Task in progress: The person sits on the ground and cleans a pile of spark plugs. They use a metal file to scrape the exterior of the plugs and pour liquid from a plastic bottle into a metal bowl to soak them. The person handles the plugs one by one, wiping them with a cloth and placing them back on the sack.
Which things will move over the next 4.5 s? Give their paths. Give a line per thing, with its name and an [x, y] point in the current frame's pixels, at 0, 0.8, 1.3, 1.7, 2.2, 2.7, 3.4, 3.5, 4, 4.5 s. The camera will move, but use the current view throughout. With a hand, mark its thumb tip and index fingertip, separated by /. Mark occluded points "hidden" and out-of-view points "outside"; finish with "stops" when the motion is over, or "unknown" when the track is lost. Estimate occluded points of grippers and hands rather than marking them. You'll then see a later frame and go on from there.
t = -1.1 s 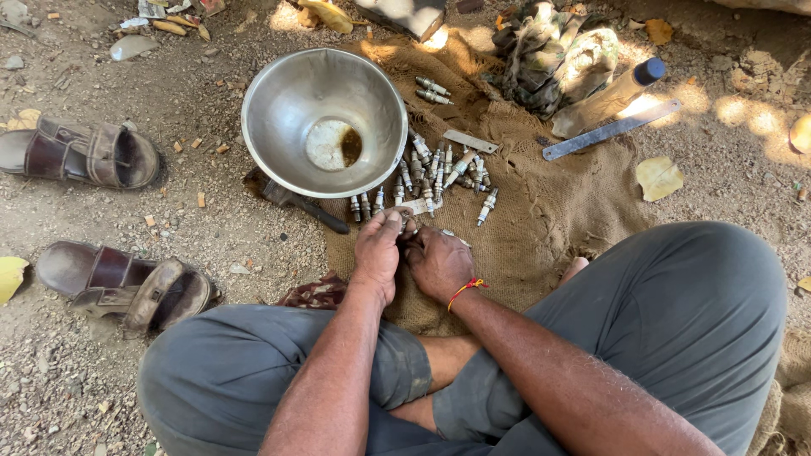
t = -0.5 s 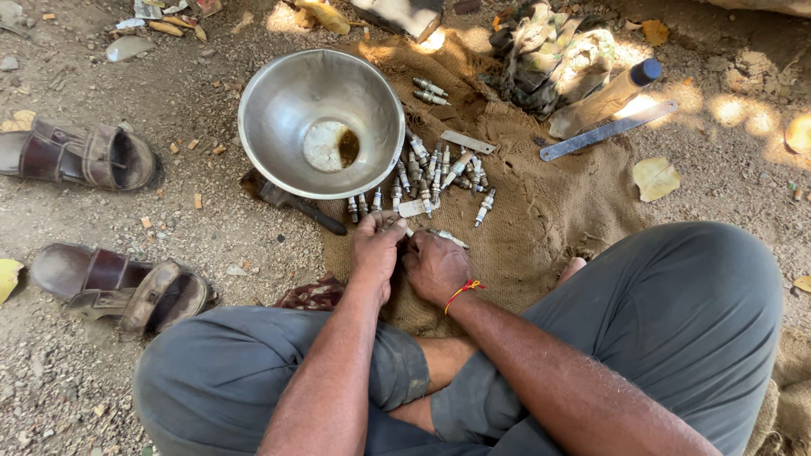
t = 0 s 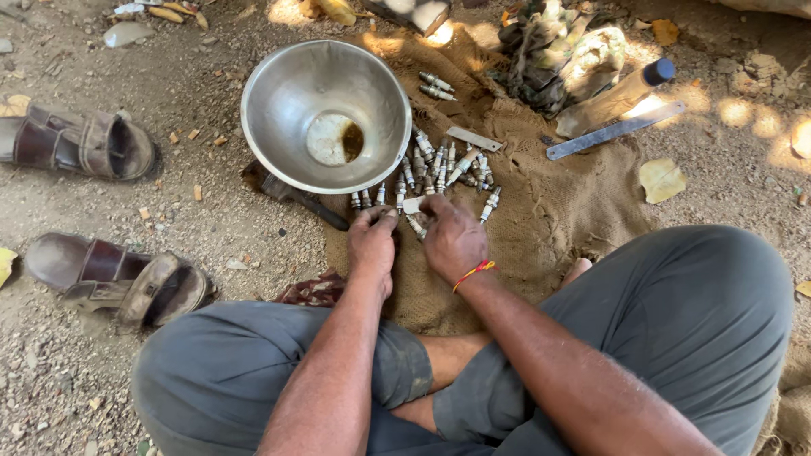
small abrasive strip: [413, 205] [440, 171] [496, 138] [422, 203] [424, 204] [436, 183] [448, 180] [441, 179] [432, 195] [437, 189]
dark grimy spark plug: [384, 215] [393, 227] [399, 226] [406, 234] [417, 227] [411, 219] [403, 220] [404, 219] [425, 222] [412, 224]
left hand: [394, 213]/[393, 211] [395, 217]/[396, 214] [393, 214]/[404, 211] [405, 210]/[416, 205] [411, 210]/[429, 214] [407, 199]/[419, 206] [392, 203]/[401, 197] [396, 201]/[409, 200] [425, 221]/[437, 221] [407, 209]/[422, 201]
right hand: [434, 215]/[426, 209] [457, 143]/[467, 150] [490, 119]/[488, 109] [424, 207]/[427, 198] [428, 205]/[433, 203] [436, 184]/[431, 181] [444, 179]/[437, 172] [441, 179]/[433, 174] [429, 197]/[426, 201] [434, 187]/[432, 186]

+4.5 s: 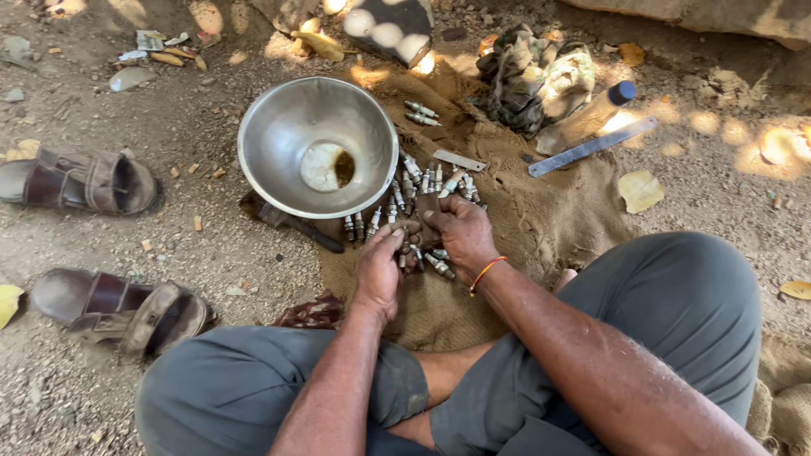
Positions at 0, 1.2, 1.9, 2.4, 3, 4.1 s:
small abrasive strip: [428, 212] [427, 216] [413, 221] [408, 217] [415, 223] [404, 225]
left hand: [399, 233]/[413, 225] [394, 232]/[401, 230] [404, 236]/[415, 239] [400, 235]/[403, 229] [404, 241]/[403, 234] [401, 246]/[411, 249]
right hand: [425, 210]/[423, 210] [424, 207]/[420, 217] [418, 223]/[424, 229] [408, 222]/[405, 221] [417, 218]/[419, 219] [398, 231]/[400, 232]

